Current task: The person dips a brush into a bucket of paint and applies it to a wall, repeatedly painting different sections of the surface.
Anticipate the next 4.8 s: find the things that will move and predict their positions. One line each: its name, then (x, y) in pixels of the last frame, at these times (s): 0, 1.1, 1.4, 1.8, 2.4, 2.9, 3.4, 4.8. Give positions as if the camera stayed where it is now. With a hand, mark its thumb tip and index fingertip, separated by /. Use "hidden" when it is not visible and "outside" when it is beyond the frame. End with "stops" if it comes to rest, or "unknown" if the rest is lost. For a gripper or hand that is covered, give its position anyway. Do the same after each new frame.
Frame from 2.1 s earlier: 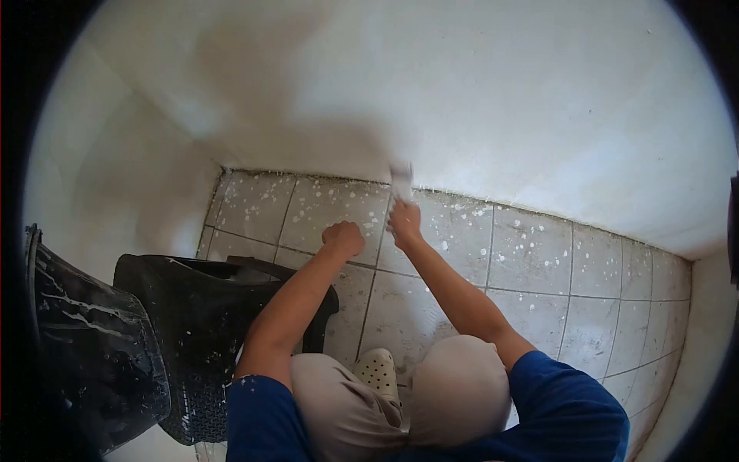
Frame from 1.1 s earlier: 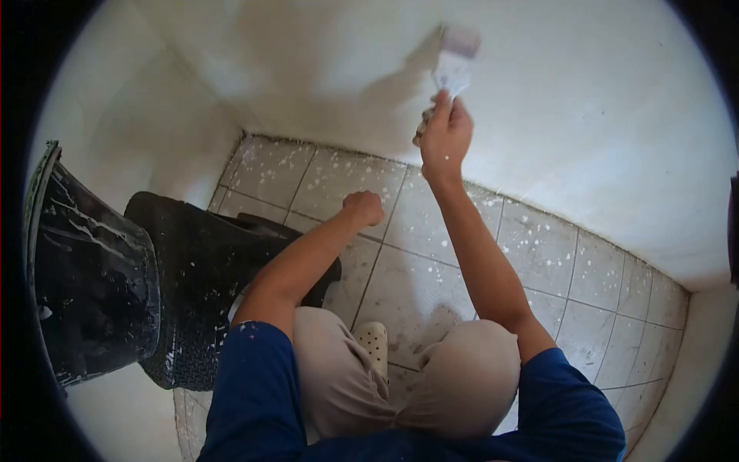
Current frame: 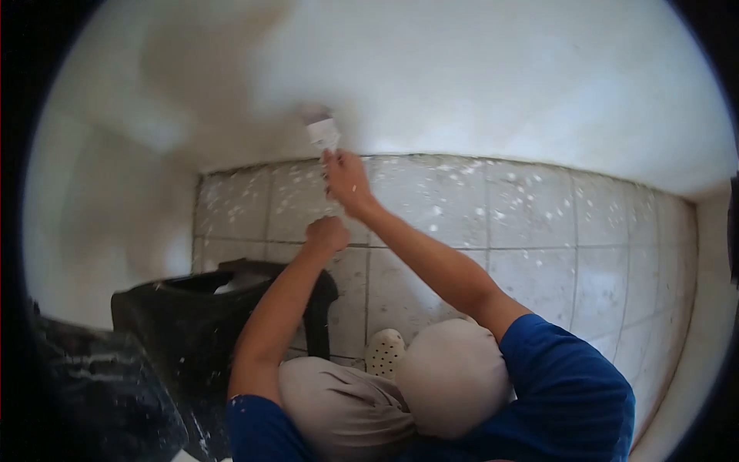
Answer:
paint brush: (324, 136) (607, 47) hidden hidden hidden hidden (104, 432) hidden
left hand: (341, 234)/(335, 232) (386, 236)/(379, 234) (487, 324)/(453, 301) unknown
right hand: (326, 155)/(329, 168) (618, 72)/(616, 90) unknown

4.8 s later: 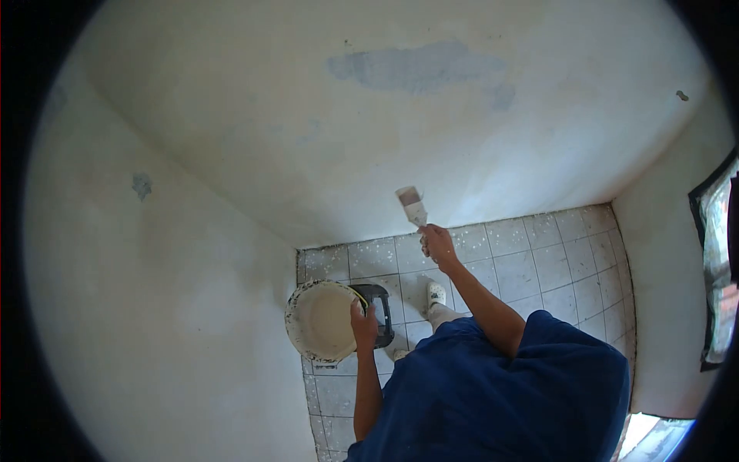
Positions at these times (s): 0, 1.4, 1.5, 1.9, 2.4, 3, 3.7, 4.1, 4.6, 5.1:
paint brush: (416, 214) (375, 106) (370, 87) (372, 115) (365, 122) (349, 96) (350, 100) (397, 84) (413, 84) (420, 97)
left hand: (373, 306)/(357, 297) (378, 180)/(372, 179) (378, 181)/(372, 179) (381, 181)/(375, 179) (369, 183)/(363, 180) (360, 177)/(354, 173) (376, 182)/(372, 178) (391, 185)/(388, 180) (394, 191)/(389, 186) (396, 192)/(391, 187)
right hand: (423, 227)/(419, 235) (379, 118)/(376, 126) (374, 101)/(372, 108) (377, 127)/(378, 136) (370, 134)/(368, 139) (351, 109)/(351, 116) (355, 111)/(356, 119) (398, 96)/(397, 108) (414, 97)/(410, 109) (422, 109)/(417, 119)

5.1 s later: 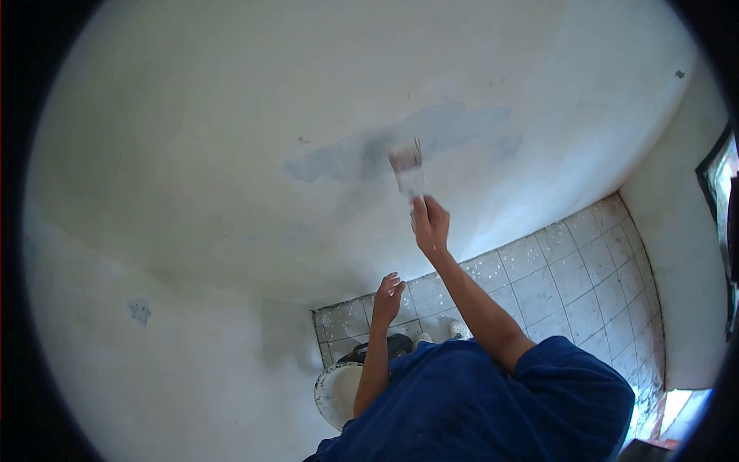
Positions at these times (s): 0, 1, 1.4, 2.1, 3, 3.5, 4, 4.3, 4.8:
paint brush: (411, 181) (445, 216) (449, 143) (468, 167) (464, 234) (435, 226) (507, 228) (519, 264) (487, 288)
right hand: (416, 200)/(413, 210) (450, 227)/(448, 238) (461, 165)/(455, 180) (476, 184)/(471, 197) (468, 238)/(464, 250) (441, 236)/(443, 245) (511, 244)/(505, 252) (523, 275)/(518, 284) (495, 296)/(493, 305)

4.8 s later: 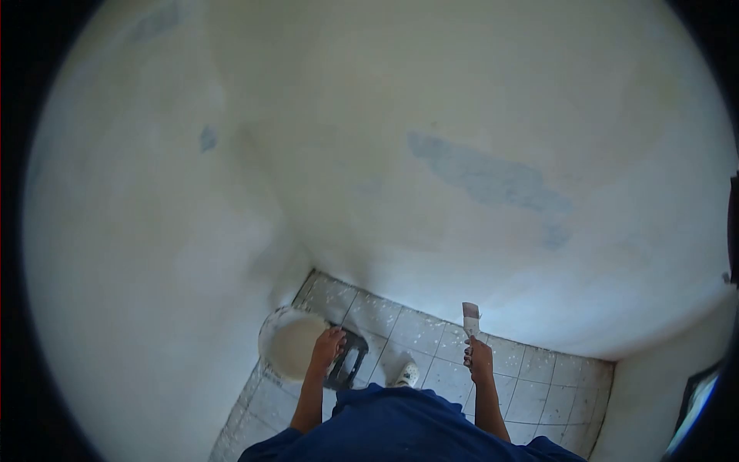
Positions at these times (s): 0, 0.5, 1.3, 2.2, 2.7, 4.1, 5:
paint brush: (471, 327) (395, 382) (421, 451) outside outside outside (307, 373)
left hand: (340, 333)/(341, 329) (295, 391)/(298, 388) (321, 461)/(322, 451) outside outside outside (254, 390)/(254, 381)
right hand: (473, 337)/(466, 344) (395, 395)/(392, 400) (423, 461)/outside outside outside outside (313, 386)/(316, 392)

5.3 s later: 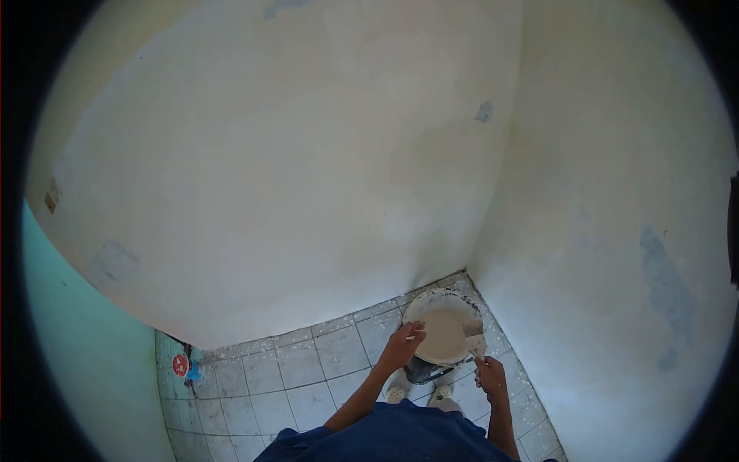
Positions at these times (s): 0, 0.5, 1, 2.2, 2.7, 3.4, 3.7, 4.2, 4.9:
paint brush: (476, 344) (469, 335) (455, 338) (453, 332) (472, 324) (487, 308) (479, 322) (472, 329) (471, 311)
black paint bucket: (442, 328) (442, 328) (442, 328) (442, 328) (442, 328) (442, 328) (442, 327) (438, 332) (406, 336)
black plastic stool: (423, 368) (423, 368) (423, 368) (423, 368) (423, 368) (423, 368) (423, 368) (424, 373) (436, 348)
left hand: (423, 335)/(422, 326) (432, 331)/(427, 324) (432, 339)/(426, 329) (421, 342)/(410, 334) (429, 325)/(422, 318) (457, 307)/(453, 301) (424, 338)/(405, 328) (415, 352)/(392, 339) (375, 352)/(356, 340)
right hand: (476, 360)/(474, 366) (480, 345)/(482, 352) (463, 345)/(466, 344) (462, 335)/(465, 345) (482, 336)/(478, 342) (502, 317)/(501, 325) (491, 333)/(490, 340) (484, 340)/(480, 344) (484, 319)/(482, 326)

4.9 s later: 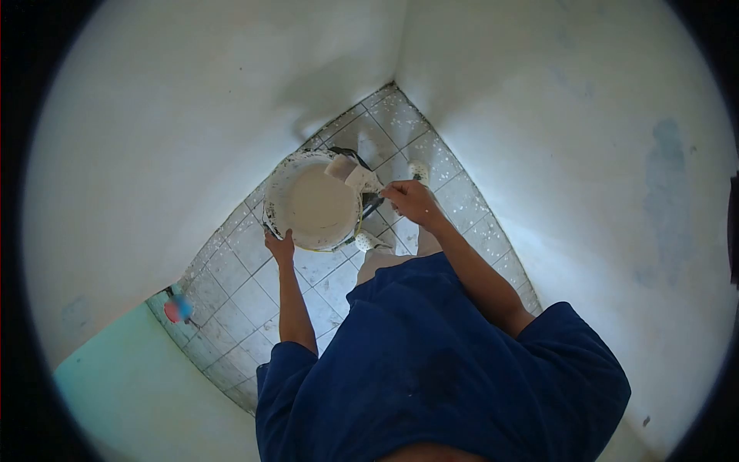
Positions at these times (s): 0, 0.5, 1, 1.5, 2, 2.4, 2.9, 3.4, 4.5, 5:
paint brush: (363, 180) (445, 28) outside outside outside outside outside outside outside outside
black paint bucket: (314, 201) (272, 131) stops
black plastic stool: (360, 199) (335, 112) stops
left hand: (287, 231)/(264, 225) (344, 115)/(319, 108) (342, 18)/(332, 11) outside outside outside outside outside outside outside
right hand: (384, 191)/(384, 199) (470, 42)/(465, 49) outside outside outside outside outside outside outside outside

